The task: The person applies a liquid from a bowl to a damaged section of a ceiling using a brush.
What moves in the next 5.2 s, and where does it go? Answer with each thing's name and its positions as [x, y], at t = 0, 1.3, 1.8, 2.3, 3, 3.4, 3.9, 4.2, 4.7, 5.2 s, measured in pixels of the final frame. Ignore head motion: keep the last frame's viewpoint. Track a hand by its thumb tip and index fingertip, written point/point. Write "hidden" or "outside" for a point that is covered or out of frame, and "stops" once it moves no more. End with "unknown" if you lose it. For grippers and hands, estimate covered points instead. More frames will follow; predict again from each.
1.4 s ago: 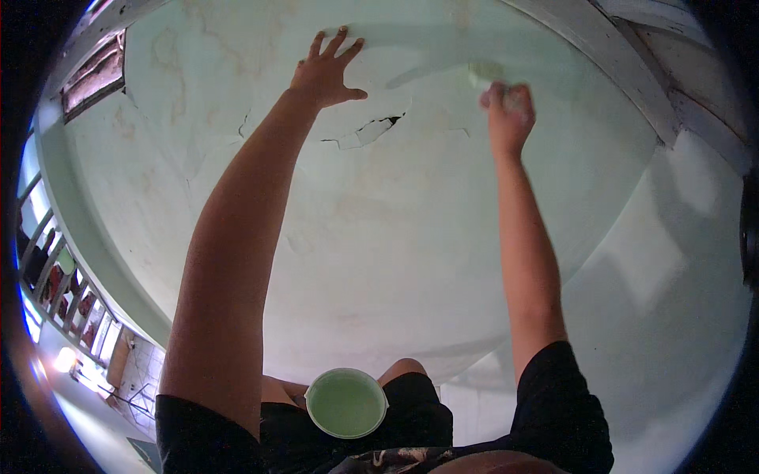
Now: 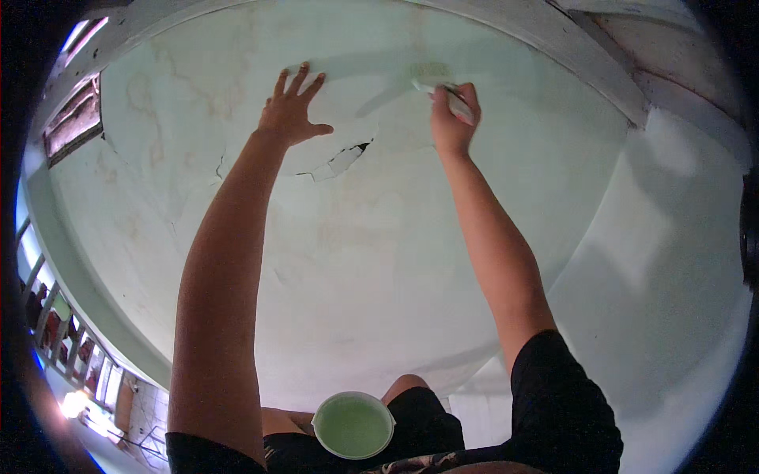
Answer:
white paintbrush: [440, 91] hidden [403, 325] [408, 312] [409, 301] [424, 252] [417, 281] [436, 222] [417, 273] [433, 191]
left hand: [325, 129]/[324, 74] [326, 125]/[319, 68] [310, 115]/[316, 70] [336, 159]/[350, 118] [340, 158]/[351, 116] unknown
right hand: [445, 82]/[452, 90] [456, 157]/[461, 169] [398, 328]/[404, 329] [405, 318]/[411, 318] [402, 306]/[408, 305] [420, 261]/[425, 262] [410, 279]/[414, 280] [433, 227]/[437, 229] [418, 270]/[422, 274] [436, 199]/[441, 204]

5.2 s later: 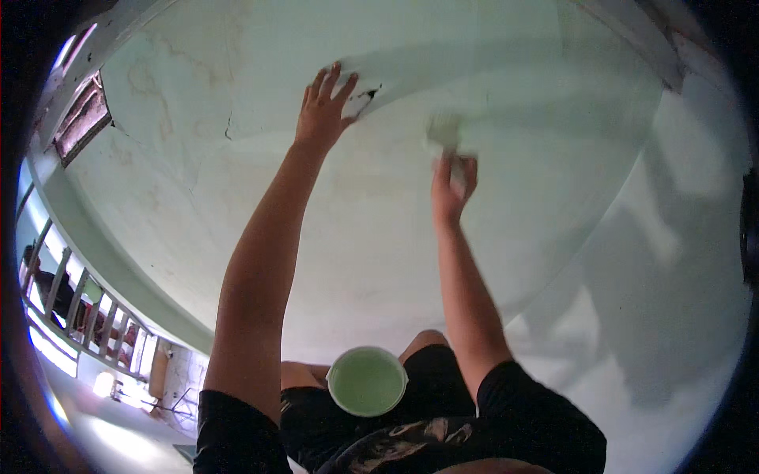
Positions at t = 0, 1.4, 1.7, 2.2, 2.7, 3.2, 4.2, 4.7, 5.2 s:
white paintbrush: [447, 147] [468, 14] [458, 142] outside [474, 44] outside [469, 19] [451, 197] [440, 229]
right hand: [451, 156]/[456, 161] [468, 27]/[482, 34] [459, 137]/[471, 147] outside [472, 49]/[484, 57] outside/[481, 3] [466, 25]/[478, 34] [450, 187]/[458, 192] unknown

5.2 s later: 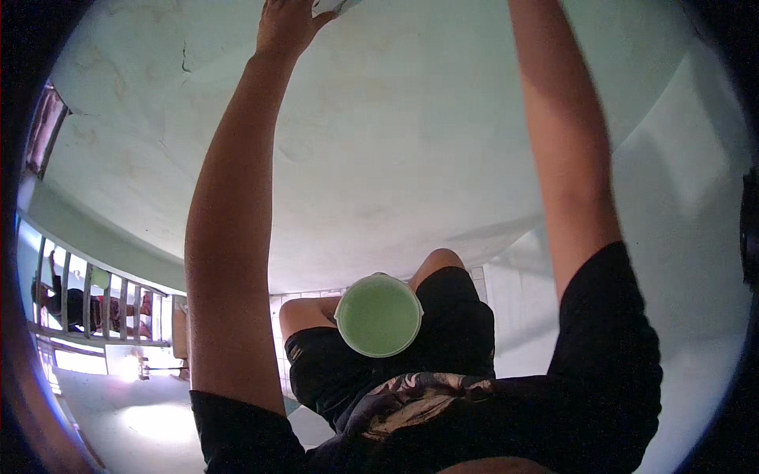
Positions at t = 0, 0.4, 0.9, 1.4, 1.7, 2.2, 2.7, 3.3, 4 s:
white paintbrush: [449, 133] [440, 158] [438, 97] [418, 216] [411, 221] [471, 151] [449, 176] [453, 152] [466, 145]
left hand: [330, 13]/outside [332, 9]/outside [325, 3]/outside [350, 86]/[348, 62] [373, 209]/[374, 192] [349, 131]/[354, 102] [344, 113]/[341, 81] [356, 113]/[343, 79] [363, 115]/[346, 84]

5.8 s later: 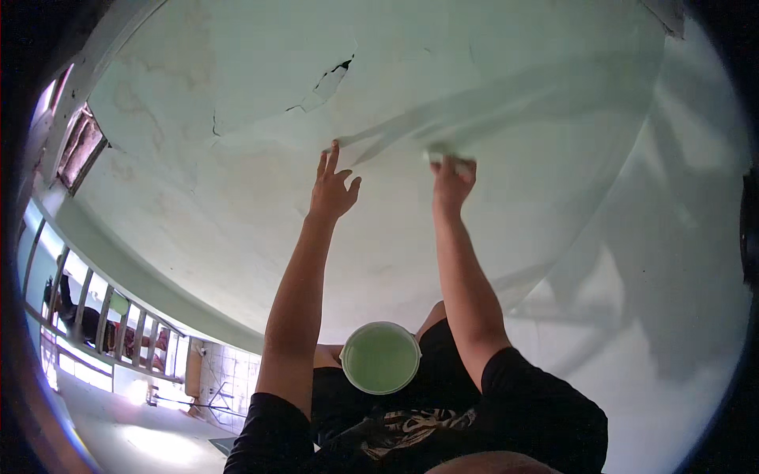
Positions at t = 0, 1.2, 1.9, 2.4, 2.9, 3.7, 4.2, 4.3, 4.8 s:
white paintbrush: [444, 158] outside [432, 285] [424, 309] [418, 322] [394, 359] [387, 360] stops
small green paint bucket: [381, 358] [381, 358] [381, 358] [385, 357] [385, 367] [366, 366] stops
left hand: [357, 181]/[349, 175] [368, 183]/[358, 192] [366, 305]/[373, 303] [366, 312]/[377, 314] [364, 330]/[368, 333] [348, 321]/[366, 324] stops
right hand: [444, 161]/[452, 164] outside [441, 289]/[447, 289] [434, 312]/[434, 310] [425, 326]/[428, 325] [401, 360]/[400, 353] [391, 363]/[387, 359] stops

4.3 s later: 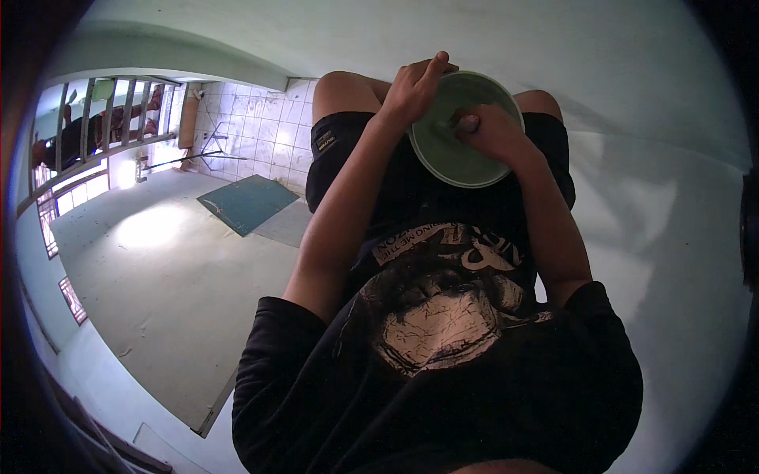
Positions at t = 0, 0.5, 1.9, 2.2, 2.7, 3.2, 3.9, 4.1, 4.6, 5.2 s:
white paintbrush: [457, 124] [462, 123] [433, 135] [437, 137] [511, 128] [513, 137] [615, 64] hidden hidden hidden
left hand: [442, 52]/[453, 69] [440, 50]/[451, 69] [394, 65]/[423, 77] [396, 67]/[425, 79] [411, 52]/[429, 72] [452, 51]/[447, 75] unknown
right hand: [463, 132]/[457, 123] [471, 133]/[467, 122] [437, 138]/[435, 128] [438, 139]/[438, 131] [531, 129]/[529, 121] [528, 149]/[533, 129] [635, 84]/[629, 76] unknown

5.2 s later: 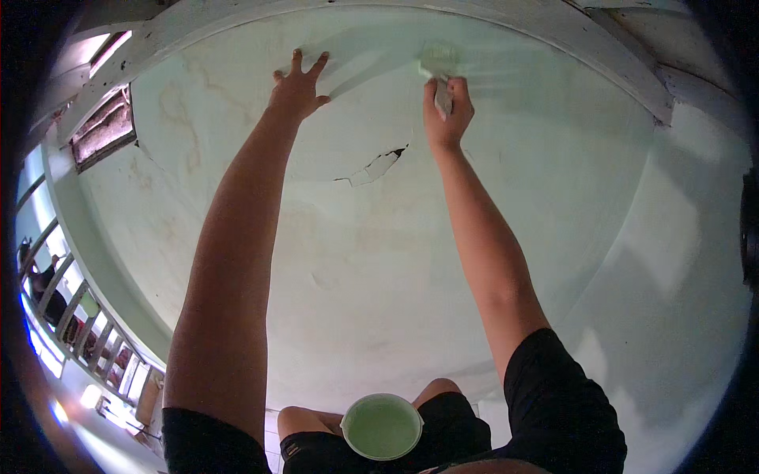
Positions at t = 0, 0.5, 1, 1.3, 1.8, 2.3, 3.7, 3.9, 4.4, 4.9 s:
white paintbrush: [440, 75] [455, 62] [448, 81] [460, 35] [440, 169] [452, 106] [454, 42] [458, 67] [427, 107] [437, 92]
right hand: [436, 80]/[445, 84] [443, 67]/[454, 67] [444, 59]/[451, 69] [459, 34]/[470, 43] [443, 156]/[453, 157] [447, 111]/[456, 111] [452, 45]/[462, 48] [451, 72]/[461, 78] [430, 106]/[441, 111] [432, 101]/[442, 102]

